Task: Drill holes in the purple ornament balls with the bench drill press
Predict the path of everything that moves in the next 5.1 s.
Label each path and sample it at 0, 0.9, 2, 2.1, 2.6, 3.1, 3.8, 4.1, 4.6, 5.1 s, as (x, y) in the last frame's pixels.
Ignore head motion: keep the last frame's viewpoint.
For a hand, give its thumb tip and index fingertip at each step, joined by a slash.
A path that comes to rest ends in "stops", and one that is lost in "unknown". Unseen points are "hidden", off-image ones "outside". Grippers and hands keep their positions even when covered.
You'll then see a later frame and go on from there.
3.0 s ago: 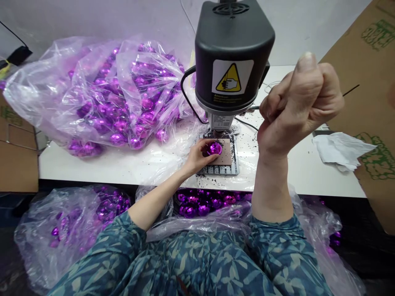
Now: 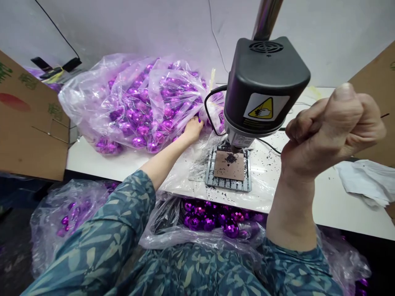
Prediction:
drill press feed lever: (284, 129) (283, 135) (284, 137) (284, 137) (284, 137) (280, 139) (275, 144) (284, 134) (282, 129) (284, 127)
purple ornament ball: (199, 120) (218, 161) (229, 160) (228, 161) (231, 162) (232, 162) (232, 163) (230, 163) (223, 226) (223, 226)
purple ornament ball: hidden (197, 135) (197, 135) (197, 135) (197, 135) (197, 135) (197, 135) (197, 135) (197, 135) (196, 125)
left hand: (202, 130)/(205, 124) (215, 154)/(217, 151) (230, 168)/(227, 152) (230, 170)/(226, 154) (234, 170)/(231, 155) (234, 171)/(229, 156) (235, 171)/(228, 156) (233, 170)/(227, 156) (207, 211)/(215, 203) (197, 136)/(201, 130)
right hand: (343, 87)/(318, 131) (347, 95)/(317, 134) (361, 108)/(315, 141) (359, 108)/(314, 141) (369, 109)/(319, 142) (317, 139)/(304, 166) (286, 164)/(289, 177) (350, 86)/(313, 127) (351, 73)/(319, 120) (343, 80)/(318, 122)

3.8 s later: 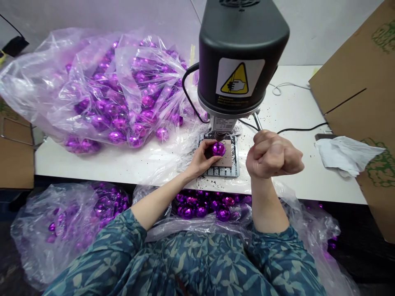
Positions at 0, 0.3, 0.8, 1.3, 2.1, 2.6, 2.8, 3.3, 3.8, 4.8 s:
drill press feed lever: (257, 123) (264, 107) (262, 102) (265, 101) (265, 108) (267, 109) (267, 109) (262, 115) (260, 119) (262, 106)
purple ornament ball: (219, 149) (217, 149) (212, 211) (212, 211) (212, 211) (212, 211) (212, 211) (212, 211) (212, 211) hidden
purple ornament ball: (178, 120) (178, 120) (178, 120) (178, 111) (209, 147) (218, 149) (219, 150) (219, 149) (218, 148) (197, 204)
left hand: (223, 156)/(216, 142) (221, 155)/(214, 142) (196, 199)/(204, 190) (182, 124)/(186, 117) (212, 151)/(210, 137) (220, 157)/(218, 142) (221, 158)/(218, 142) (221, 158)/(217, 142) (221, 157)/(217, 142) (199, 212)/(209, 193)

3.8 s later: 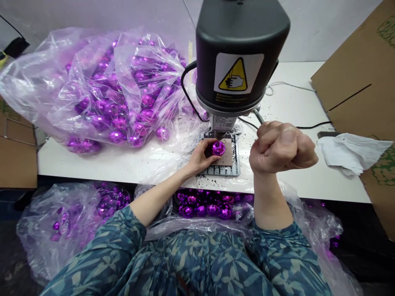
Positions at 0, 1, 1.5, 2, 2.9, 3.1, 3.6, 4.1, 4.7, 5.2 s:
drill press feed lever: (259, 118) (262, 105) (261, 103) (263, 103) (264, 108) (266, 109) (266, 109) (266, 110) (263, 113) (260, 118)
purple ornament ball: (218, 148) (197, 204) hidden hidden hidden hidden hidden hidden hidden hidden
purple ornament ball: hidden hidden hidden hidden (198, 144) (204, 149) (213, 145) (218, 148) stops
left hand: (221, 157)/(217, 142) (199, 212)/(209, 193) (181, 122)/(187, 116) unknown
right hand: (281, 134)/(283, 153) (326, 38)/(297, 99) (330, 34)/(299, 102) (331, 40)/(297, 105) (347, 40)/(297, 112) unknown

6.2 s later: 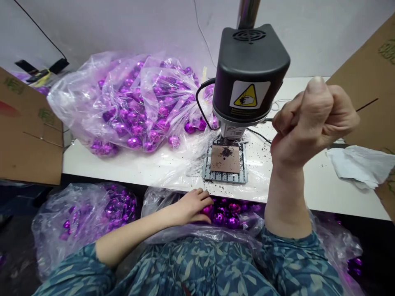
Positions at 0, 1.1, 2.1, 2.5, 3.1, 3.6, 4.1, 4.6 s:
drill press feed lever: (270, 120) (269, 120) (272, 122) (270, 123) (267, 129) (270, 122) (269, 118) (271, 118)
purple ornament ball: (201, 124) (206, 148) (226, 156) (227, 155) (227, 155) (225, 156) (206, 223) (206, 223)
left hand: (214, 216)/(214, 203) (203, 147)/(203, 135) (227, 161)/(224, 149) (231, 162)/(225, 150) (230, 162)/(224, 151) (228, 162)/(223, 151) (195, 151)/(200, 149) (200, 131)/(199, 122)
right hand: (317, 80)/(296, 123) (321, 87)/(296, 130) (329, 91)/(297, 130) (313, 106)/(295, 144) (282, 143)/(285, 162) (311, 90)/(293, 133) (323, 76)/(296, 124) (322, 81)/(295, 126)

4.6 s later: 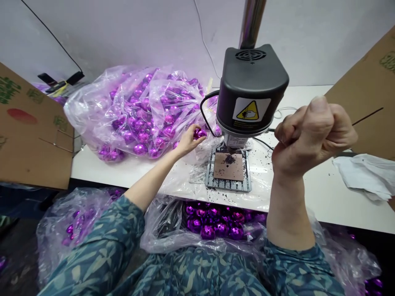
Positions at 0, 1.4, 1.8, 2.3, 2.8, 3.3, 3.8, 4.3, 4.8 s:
drill press feed lever: (272, 130) (273, 134) (272, 133) (272, 133) (269, 137) (269, 140) (271, 133) (271, 129) (271, 126)
purple ornament ball: (199, 134) (227, 158) (230, 161) (230, 164) (230, 163) (230, 163) (226, 167) (180, 218) (180, 218)
left hand: (204, 138)/(203, 129) (227, 162)/(223, 152) (231, 169)/(227, 155) (233, 171)/(227, 157) (233, 171)/(227, 158) (233, 171)/(227, 158) (231, 175)/(225, 164) (203, 169)/(208, 168) (204, 127)/(206, 122)
right hand: (319, 99)/(296, 138) (327, 105)/(301, 143) (324, 108)/(301, 144) (316, 110)/(299, 146) (297, 141)/(295, 165) (283, 154)/(286, 173) (309, 104)/(296, 141) (317, 92)/(297, 133) (314, 95)/(300, 137)

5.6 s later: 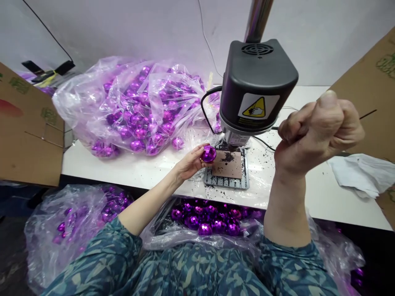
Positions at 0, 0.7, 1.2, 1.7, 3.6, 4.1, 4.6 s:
purple ornament ball: (209, 154) (216, 161) (225, 160) (228, 161) hidden hidden hidden
left hand: (205, 147)/(209, 145) (220, 167)/(216, 153) (227, 167)/(224, 154) (230, 169)/(227, 155) (201, 163)/(205, 162) unknown
right hand: (330, 94)/(303, 133) (335, 101)/(304, 137) (324, 104)/(305, 142) (328, 105)/(307, 144) (330, 95)/(302, 136) (324, 97)/(302, 137) (327, 103)/(302, 143)

